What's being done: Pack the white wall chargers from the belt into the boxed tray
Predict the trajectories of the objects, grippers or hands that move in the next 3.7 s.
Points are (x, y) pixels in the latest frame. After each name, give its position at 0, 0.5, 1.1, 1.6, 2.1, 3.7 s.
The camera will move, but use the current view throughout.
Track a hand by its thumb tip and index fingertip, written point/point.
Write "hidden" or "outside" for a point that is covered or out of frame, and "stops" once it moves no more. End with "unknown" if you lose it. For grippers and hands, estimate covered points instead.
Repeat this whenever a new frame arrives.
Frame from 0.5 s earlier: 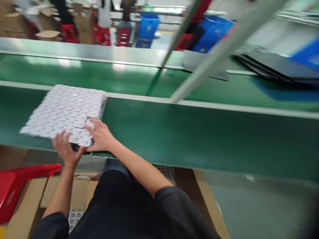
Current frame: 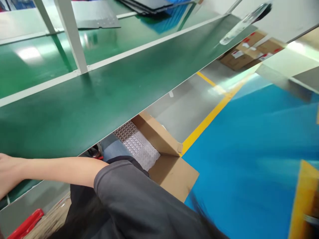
row of white wall chargers: (32, 174) (105, 147) (101, 128) (75, 125) (80, 129) hidden

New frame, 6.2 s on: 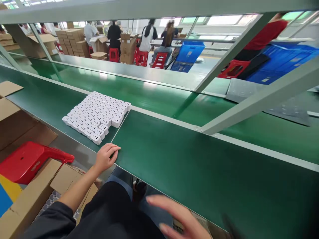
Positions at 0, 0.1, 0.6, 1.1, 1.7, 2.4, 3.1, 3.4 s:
row of white wall chargers: (118, 118) (118, 118) (118, 117) (117, 118) (118, 119) (132, 129) (146, 135) (152, 146)
left hand: (117, 152)/(122, 150) (117, 152)/(121, 149) (117, 152)/(121, 148) (117, 152)/(121, 148) (117, 152)/(122, 147) (123, 141)/(120, 132) (146, 143)/(147, 130) (152, 153)/(156, 137)
right hand: (152, 209)/(143, 185) (136, 175)/(132, 152) (113, 128)/(116, 111) (113, 130)/(115, 108) (114, 131)/(115, 109) (134, 134)/(134, 115) (161, 148)/(162, 126) (157, 155)/(160, 132)

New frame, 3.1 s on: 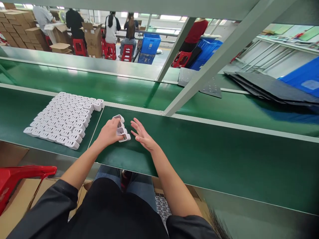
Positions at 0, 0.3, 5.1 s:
row of white wall chargers: (121, 129) (127, 138) hidden
left hand: (122, 136)/(122, 124) (129, 144)/(130, 128) unknown
right hand: (133, 138)/(133, 118) (132, 145)/(131, 124) unknown

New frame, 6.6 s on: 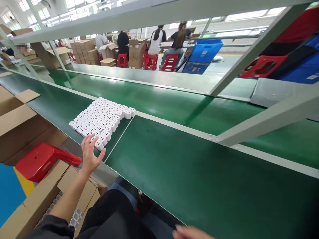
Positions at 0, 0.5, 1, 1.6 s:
row of white wall chargers: (103, 139) (103, 139) (109, 137) (115, 132)
left hand: (104, 147)/(99, 137) (106, 147)/(101, 135) (109, 146)/(108, 136) (117, 136)/(110, 126)

